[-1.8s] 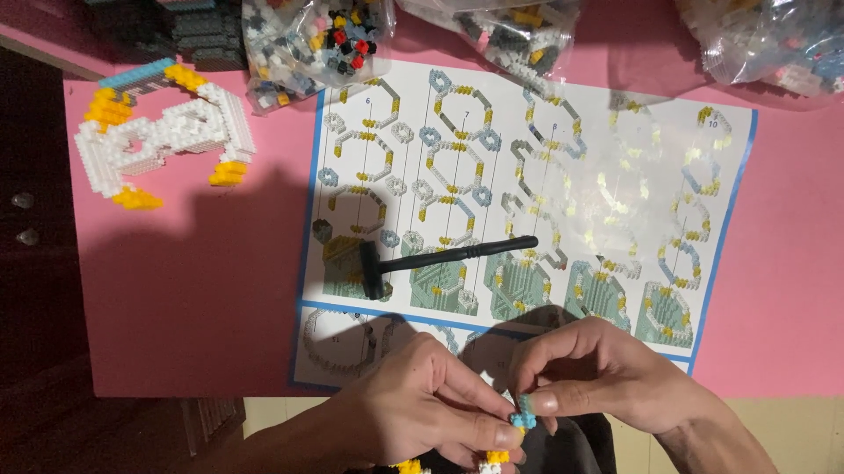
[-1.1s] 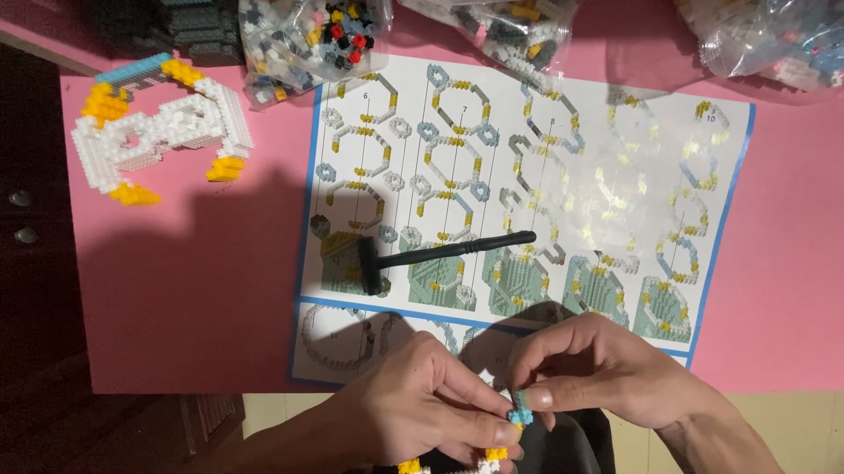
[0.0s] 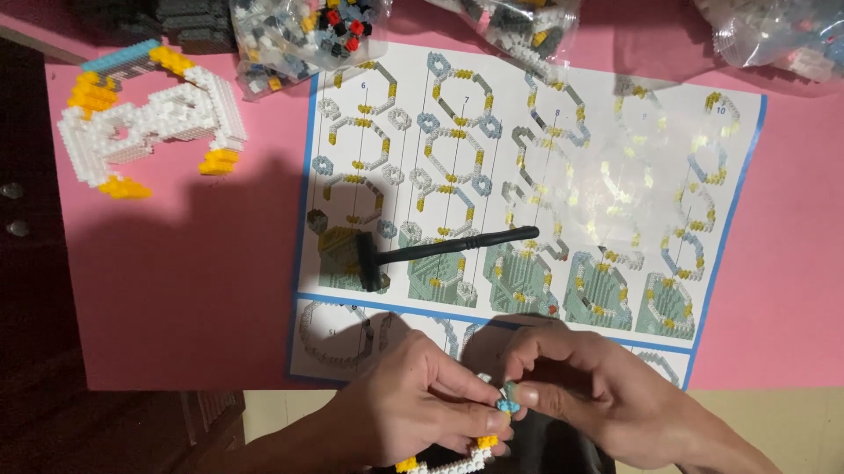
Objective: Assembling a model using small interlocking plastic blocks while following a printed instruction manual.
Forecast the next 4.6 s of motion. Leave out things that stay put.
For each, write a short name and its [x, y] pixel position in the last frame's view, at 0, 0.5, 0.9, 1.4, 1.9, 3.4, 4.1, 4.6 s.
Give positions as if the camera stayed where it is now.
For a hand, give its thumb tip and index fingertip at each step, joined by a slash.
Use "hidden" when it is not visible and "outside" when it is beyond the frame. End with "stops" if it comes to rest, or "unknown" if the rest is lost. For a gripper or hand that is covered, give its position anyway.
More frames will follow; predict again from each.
small black mallet: [442, 248] [442, 248] [442, 248] [442, 248] [454, 242] [497, 201] [590, 208] [462, 249]
curved white, yellow and blue block strip: [485, 446] [485, 460] [478, 456] [483, 429] [414, 231] [395, 227] [409, 232] [335, 221]
left hand: [510, 425]/[518, 414] [508, 432]/[478, 462] [500, 433]/[503, 439] [514, 396]/[510, 412] [436, 250]/[369, 285] [442, 319]/[375, 220] [412, 294]/[375, 235] [331, 264]/[322, 253]
right hand: [515, 387]/[510, 394] [507, 399]/[502, 405] [501, 396]/[498, 403] [510, 366]/[502, 374] [490, 268]/[478, 220] [553, 204]/[552, 186] [637, 218]/[630, 203] [511, 261]/[515, 236]

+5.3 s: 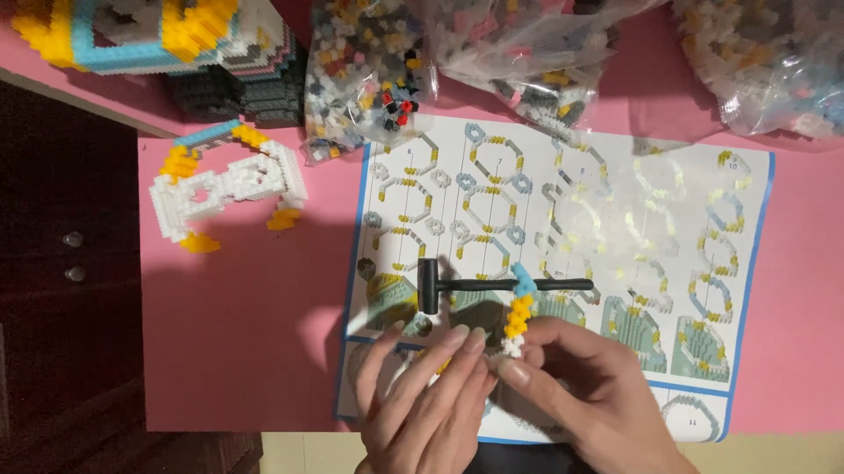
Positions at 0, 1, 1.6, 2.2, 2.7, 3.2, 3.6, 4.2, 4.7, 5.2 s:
curved white, yellow and blue block strip: [513, 337] [537, 394] [510, 400] [524, 395] [523, 384] [527, 397] [518, 409] [492, 404] [428, 380] [424, 378]
left hand: [490, 372]/[489, 361] [468, 349]/[511, 343] [495, 351]/[522, 373] [527, 369]/[542, 381] [521, 383]/[526, 376] [526, 402]/[526, 387] [509, 393]/[519, 368] [449, 385]/[495, 368] [493, 382]/[493, 362] [495, 380]/[485, 371]
right hand: [511, 368]/[517, 371] [541, 412]/[549, 419] [521, 418]/[526, 419] [530, 366]/[536, 372] [547, 359]/[544, 357] [550, 365]/[549, 369] [563, 373]/[569, 387] [560, 376]/[556, 384] [510, 376]/[509, 376] [504, 368]/[491, 341]

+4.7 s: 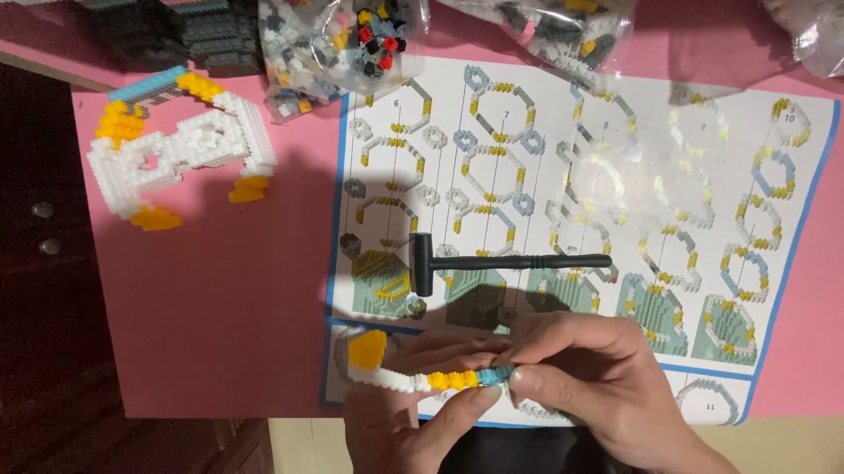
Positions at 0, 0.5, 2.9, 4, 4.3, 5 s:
curved white, yellow and blue block strip: [419, 382] [415, 380] hidden [364, 317] [380, 318] [410, 346]
long light blue block: hidden hidden hidden [567, 198] [573, 188] [546, 349]
right hand: [515, 377]/[513, 377] [508, 371]/[494, 339] outside [601, 218]/[598, 200] [595, 221]/[585, 190] [557, 356]/[555, 337]

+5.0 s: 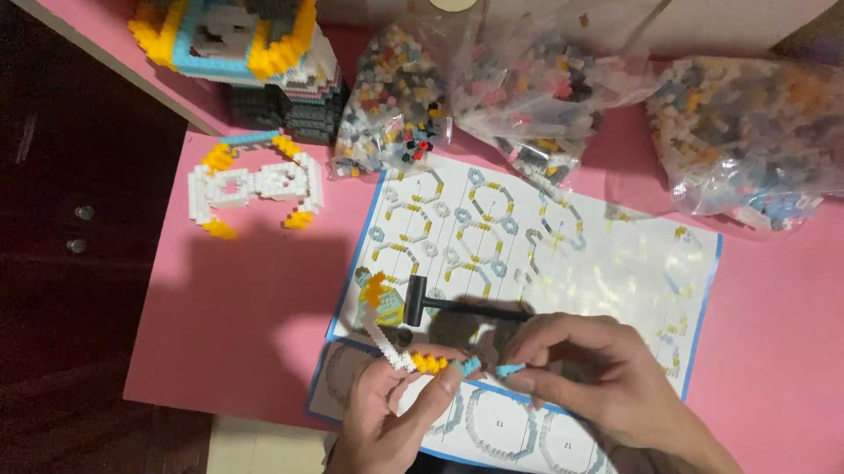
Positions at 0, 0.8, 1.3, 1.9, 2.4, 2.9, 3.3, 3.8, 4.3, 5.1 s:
curved white, yellow and blue block strip: [405, 361] [405, 354] [404, 347] [400, 349] [416, 341] [418, 347] [416, 347] [416, 316] [426, 319] [429, 320]
long light blue block: [509, 370] [490, 368] [487, 362] [496, 358] [493, 355] [484, 340] [487, 351] [507, 347] [497, 354] [495, 358]
left hand: [452, 370]/[464, 363] [453, 376]/[447, 360] [460, 367]/[461, 365] [462, 369]/[472, 370] [472, 374]/[470, 370] [471, 358]/[472, 344] [468, 356]/[473, 340] [465, 347]/[477, 347] [471, 353]/[484, 351] [475, 354]/[484, 361]
right hand: [517, 376]/[517, 361] [484, 382]/[474, 366] [478, 372]/[476, 361] [496, 371]/[497, 352] [489, 371]/[495, 355] [488, 356]/[493, 342] [487, 366]/[499, 351] [509, 357]/[510, 339] [512, 360]/[501, 344] [507, 361]/[496, 347]

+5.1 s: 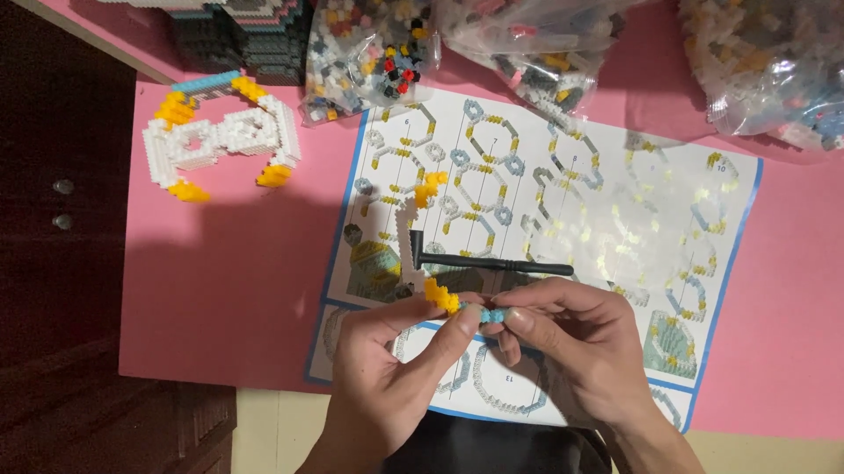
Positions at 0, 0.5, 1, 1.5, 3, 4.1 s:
curved white, yellow and blue block strip: [421, 280] [422, 282] [423, 282] [420, 284] [411, 287] [358, 246]
long light blue block: [497, 316] [498, 317] [497, 316] [487, 313] [475, 306] [440, 269]
left hand: [473, 315]/[484, 320] [474, 317]/[483, 315] [475, 317]/[479, 316] [469, 311]/[479, 314] [469, 315]/[477, 317] [433, 272]/[447, 269]
right hand: [511, 318]/[498, 304] [513, 319]/[500, 305] [511, 321]/[501, 307] [502, 317]/[495, 309] [487, 311]/[477, 305] [476, 290]/[463, 247]

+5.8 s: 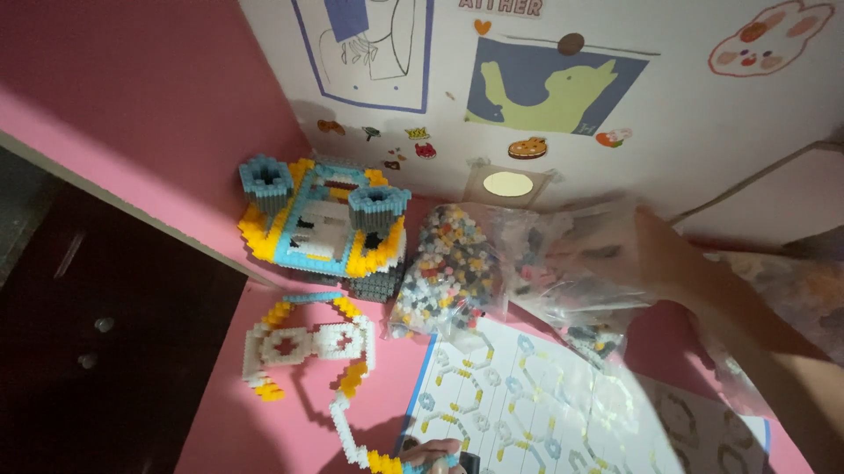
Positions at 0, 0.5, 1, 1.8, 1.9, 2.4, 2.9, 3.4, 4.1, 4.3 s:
curved white, yellow and blue block strip: hidden hidden [340, 433] outside outside outside outside outside outside outside
long light blue block: hidden hidden [426, 442] outside outside outside outside outside outside outside
right hand: [563, 260]/[548, 252] [549, 260]/[539, 249] [617, 265]/[611, 258] outside outside outside outside outside outside outside

